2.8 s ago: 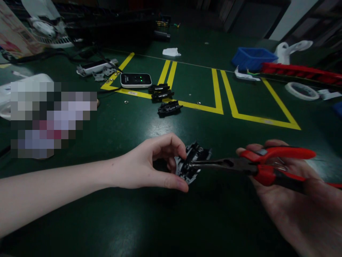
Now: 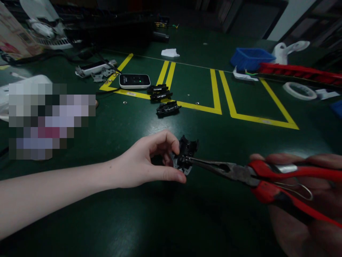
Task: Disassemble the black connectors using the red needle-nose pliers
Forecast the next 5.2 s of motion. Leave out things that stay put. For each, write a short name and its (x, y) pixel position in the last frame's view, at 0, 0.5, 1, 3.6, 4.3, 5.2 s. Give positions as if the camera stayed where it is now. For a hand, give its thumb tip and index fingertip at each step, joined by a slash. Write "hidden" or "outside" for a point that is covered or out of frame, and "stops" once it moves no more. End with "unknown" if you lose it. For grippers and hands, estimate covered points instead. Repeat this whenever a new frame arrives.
red needle-nose pliers: (256, 175) (256, 174) (261, 167) (243, 174) stops
black connector with gray bracket: (185, 154) (185, 155) (185, 155) (188, 171) stops
left hand: (183, 180)/(176, 155) (182, 188)/(177, 159) (182, 186)/(176, 158) (187, 194)/(204, 162) (189, 187)/(198, 162) (189, 181)/(197, 162)

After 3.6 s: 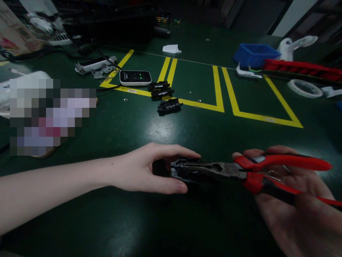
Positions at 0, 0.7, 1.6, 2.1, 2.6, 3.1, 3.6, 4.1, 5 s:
red needle-nose pliers: (247, 173) (249, 170) (249, 172) (250, 173) (253, 171) (255, 171) (249, 178) (253, 177) (254, 177)
black connector with gray bracket: (190, 170) (191, 169) (191, 168) (192, 167) (192, 166) (194, 160) (187, 163) stops
left hand: (189, 192)/(206, 161) (191, 185)/(200, 160) (191, 180)/(199, 160) (191, 183)/(197, 159) (193, 182)/(197, 156) (189, 183)/(191, 153) (183, 194)/(200, 140) (184, 189)/(196, 142) (189, 190)/(193, 140)

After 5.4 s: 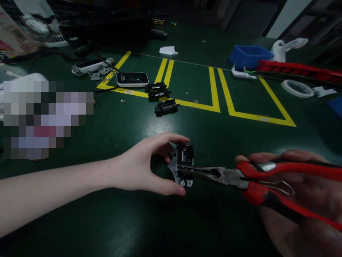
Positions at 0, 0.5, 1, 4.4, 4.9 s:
black connector with gray bracket: (183, 164) (182, 165) (181, 163) (181, 165) (183, 173)
left hand: (186, 193)/(191, 142) (185, 190)/(195, 148) (185, 189)/(193, 145) (189, 196)/(194, 151) (186, 205)/(196, 152)
right hand: (295, 204)/(284, 153) (297, 201)/(284, 153) (294, 214)/(302, 160) unknown

